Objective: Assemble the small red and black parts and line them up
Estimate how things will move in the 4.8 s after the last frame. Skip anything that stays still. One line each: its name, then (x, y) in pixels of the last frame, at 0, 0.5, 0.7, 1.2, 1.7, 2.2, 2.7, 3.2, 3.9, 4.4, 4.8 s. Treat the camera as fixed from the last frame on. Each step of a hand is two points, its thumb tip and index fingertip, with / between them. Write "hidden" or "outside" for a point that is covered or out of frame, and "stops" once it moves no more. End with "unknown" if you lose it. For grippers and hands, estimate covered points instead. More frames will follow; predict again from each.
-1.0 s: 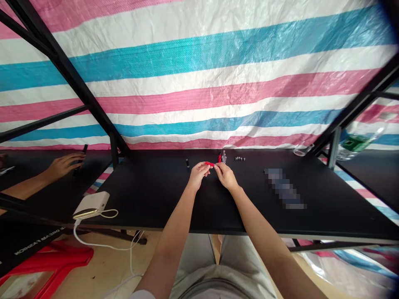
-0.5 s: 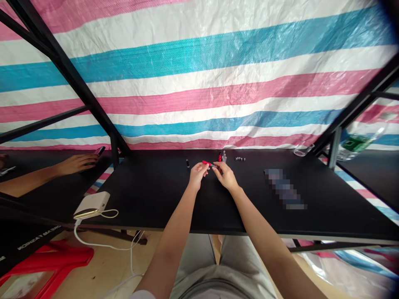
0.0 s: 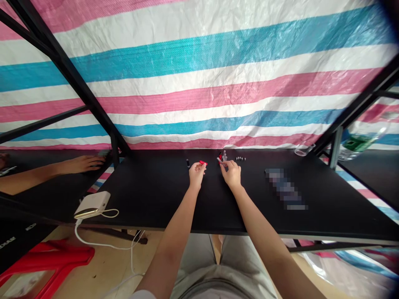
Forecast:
small red plastic part: (203, 163) (211, 166) (217, 167) (220, 163) stops
small black plastic part: (188, 164) (188, 164) (188, 164) (188, 164) (188, 164) (190, 164) (191, 163) (211, 168) (211, 168) (214, 171) (218, 170)
small gray metal part: hidden hidden hidden hidden hidden hidden (195, 163) (215, 169) (216, 171) (227, 170) (229, 168)
left hand: (206, 164)/(204, 165) (214, 169)/(213, 168) (218, 170)/(217, 170) (220, 166)/(219, 167) (220, 169)/(219, 168) (198, 166)/(191, 159) (197, 163)/(193, 161) (214, 171)/(215, 169) (213, 169)/(213, 167) (217, 173)/(217, 170) (221, 170)/(220, 171)
right hand: (222, 165)/(222, 164) (226, 166)/(226, 167) (226, 165)/(226, 167) (226, 165)/(226, 166) (226, 166)/(227, 166) (226, 168)/(229, 169) (224, 165)/(226, 172) (219, 171)/(216, 173) (219, 174)/(219, 174) (228, 172)/(228, 172) (228, 170)/(228, 171)

